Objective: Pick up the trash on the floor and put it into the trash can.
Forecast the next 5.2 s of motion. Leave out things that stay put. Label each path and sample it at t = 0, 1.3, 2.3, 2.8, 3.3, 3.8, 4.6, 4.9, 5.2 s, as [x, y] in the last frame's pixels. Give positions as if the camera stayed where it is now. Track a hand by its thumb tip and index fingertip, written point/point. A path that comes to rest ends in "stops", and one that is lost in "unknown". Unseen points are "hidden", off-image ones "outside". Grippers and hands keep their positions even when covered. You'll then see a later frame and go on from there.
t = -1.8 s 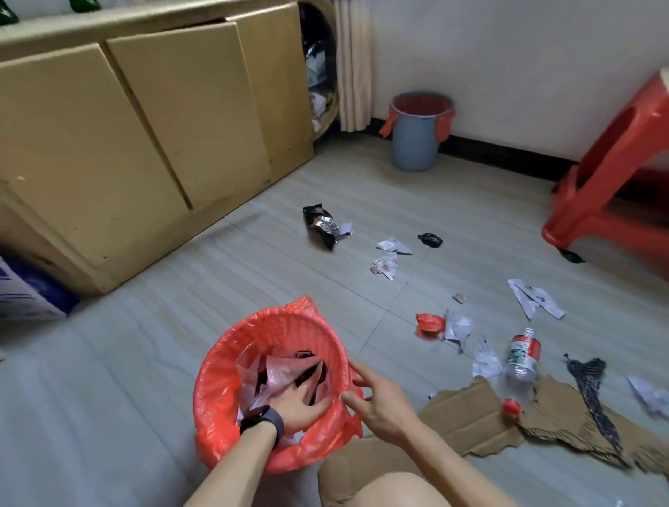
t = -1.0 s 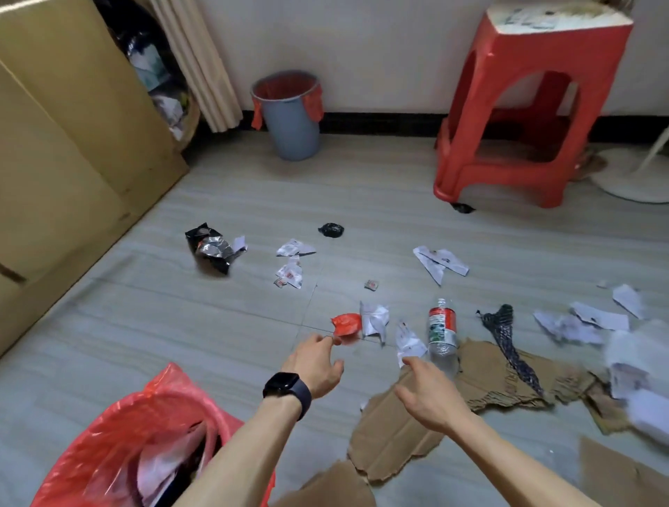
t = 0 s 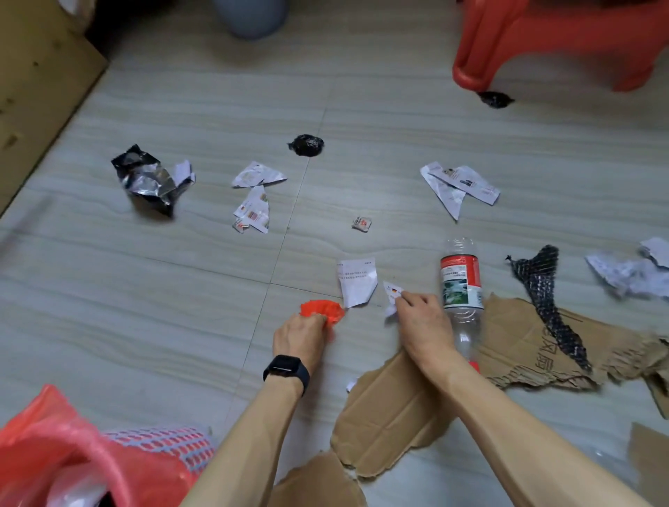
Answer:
orange-red plastic scrap: [322, 310] [332, 367] outside hidden hidden hidden hidden hidden hidden
small crumpled white wrapper: [392, 297] [421, 328] outside hidden hidden hidden hidden hidden hidden
left hand: [322, 324]/[321, 323] [332, 368]/[332, 369] outside [191, 502]/[220, 432] outside outside outside outside outside
right hand: [409, 326]/[404, 315] [433, 335]/[432, 336] outside outside unknown

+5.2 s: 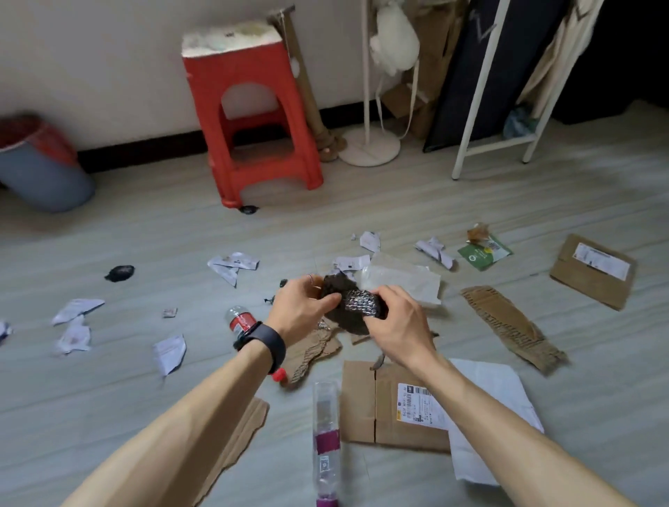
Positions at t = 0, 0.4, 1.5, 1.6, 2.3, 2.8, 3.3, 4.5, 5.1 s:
wide black mesh wrap: [350, 300] [208, 316] [174, 321] [173, 314] [163, 311] [160, 327] [111, 323] outside hidden
left hand: [342, 296]/[336, 289] [183, 276]/[182, 258] [148, 317]/[151, 294] [128, 300]/[157, 296] [146, 333]/[141, 314] [142, 330]/[146, 297] [83, 331]/[100, 307] outside outside
right hand: [366, 315]/[366, 301] [208, 309]/[200, 294] [174, 313]/[166, 297] [180, 305]/[168, 293] [174, 322]/[143, 313] [156, 321]/[153, 293] [126, 330]/[105, 322] outside [135, 354]/[140, 321]

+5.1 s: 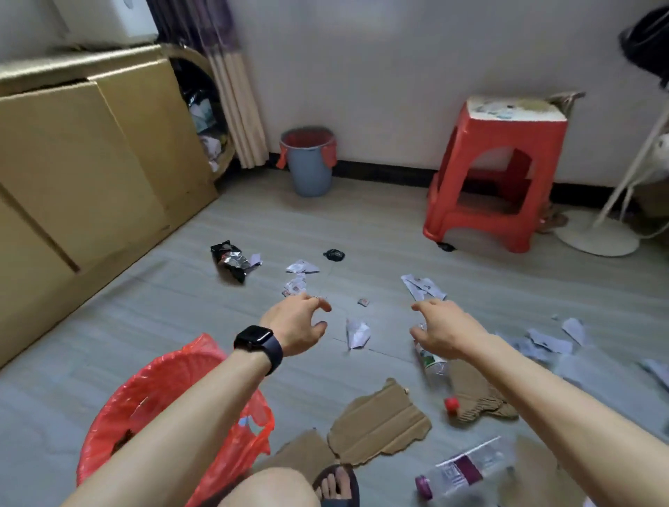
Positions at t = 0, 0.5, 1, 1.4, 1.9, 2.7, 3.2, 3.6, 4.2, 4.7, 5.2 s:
white wrapper piece: [358, 333] [358, 333] [360, 331] [361, 329] [362, 327] [239, 335] [151, 440] hidden hidden hidden hidden
pointed white wrapper strip: [414, 289] [414, 289] [414, 289] [414, 289] [395, 294] [279, 321] [182, 405] hidden hidden hidden hidden
left hand: [324, 321]/[330, 306] [357, 341]/[359, 329] [355, 340]/[357, 327] [359, 337]/[358, 319] [354, 344]/[357, 334] [231, 329]/[240, 324] [130, 440]/[152, 425] [227, 429]/[218, 404] [210, 399]/[218, 384] [385, 319]/[392, 307] [475, 381]/[480, 378]
right hand: [414, 326]/[413, 304] [400, 335]/[398, 322] [369, 309]/[358, 297] [388, 302]/[389, 304] [408, 307]/[407, 307] [299, 331]/[287, 329] [200, 404]/[184, 385] [243, 409]/[245, 377] [258, 403]/[260, 375] [475, 317]/[468, 300] [582, 412]/[574, 399]

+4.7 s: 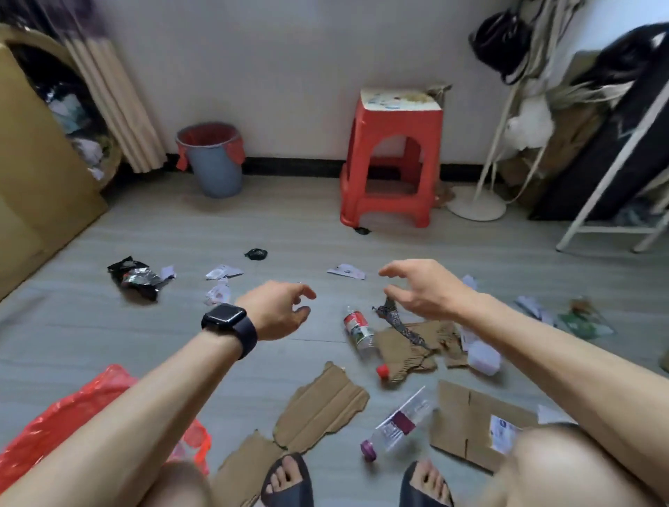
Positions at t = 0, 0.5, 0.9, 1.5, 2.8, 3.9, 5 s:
narrow black mesh strip: [397, 322] [397, 322] [397, 322] [407, 331] [97, 443] hidden hidden
crumpled white paper: [431, 308] [431, 308] [431, 308] [427, 312] [149, 366] hidden hidden
left hand: [309, 305]/[315, 293] [398, 344]/[403, 341] [405, 332]/[404, 324] [399, 323]/[402, 321] [67, 457]/[82, 442] [374, 307]/[377, 299] [458, 342]/[456, 327]
right hand: [387, 287]/[381, 274] [480, 348]/[473, 340] [444, 325]/[448, 322] [425, 314]/[424, 319] [155, 358]/[147, 361] [455, 309]/[448, 308] [483, 365]/[493, 351]

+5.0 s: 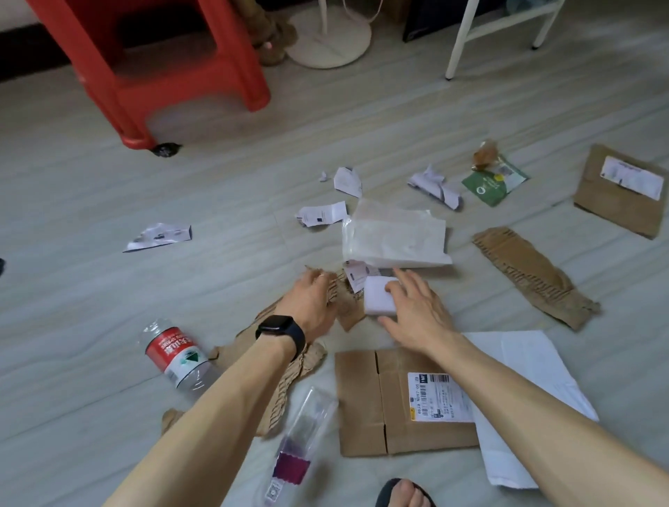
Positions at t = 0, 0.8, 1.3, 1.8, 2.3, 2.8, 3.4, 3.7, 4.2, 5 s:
white foam block: [380, 295] [359, 317] outside outside outside stops
printed paper label scrap: [359, 274] [264, 319] outside hidden hidden hidden hidden hidden hidden hidden
triangular white wrapper piece: outside outside outside outside outside outside outside outside outside [25, 360]
white printed wrapper piece: outside outside outside outside outside outside outside outside outside [19, 387]
left hand: [339, 301]/[333, 273] [244, 311]/[242, 310] outside unknown
right hand: [381, 315]/[390, 285] [350, 343]/[369, 317] outside unknown

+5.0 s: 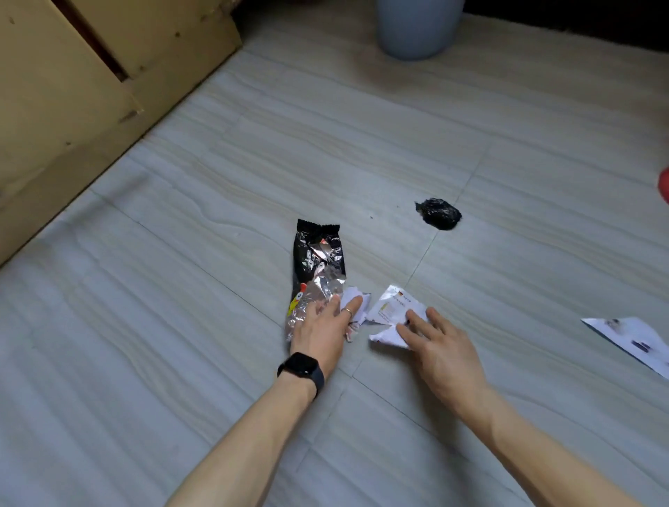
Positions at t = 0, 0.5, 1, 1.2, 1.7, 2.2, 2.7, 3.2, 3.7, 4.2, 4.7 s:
black and silver foil snack bag: [318, 274] [384, 329] outside outside outside outside outside outside hidden hidden hidden
curled white paper scrap: [355, 303] [400, 403] [400, 403] [400, 403] [400, 403] [400, 403] [400, 403] [400, 403] [400, 403] [400, 403] [401, 432]
triangular white wrapper piece: [395, 305] [482, 350] stops
white printed wrapper piece: [389, 336] [477, 396] outside outside outside outside outside outside hidden hidden hidden
left hand: [337, 322]/[356, 293] [342, 375]/[380, 353] outside outside outside outside outside outside outside [353, 414]/[360, 365] [374, 405]/[372, 385]
right hand: [429, 365]/[407, 341] [506, 415]/[506, 414] outside outside outside outside outside outside outside [433, 464]/[436, 411] [435, 468]/[419, 441]

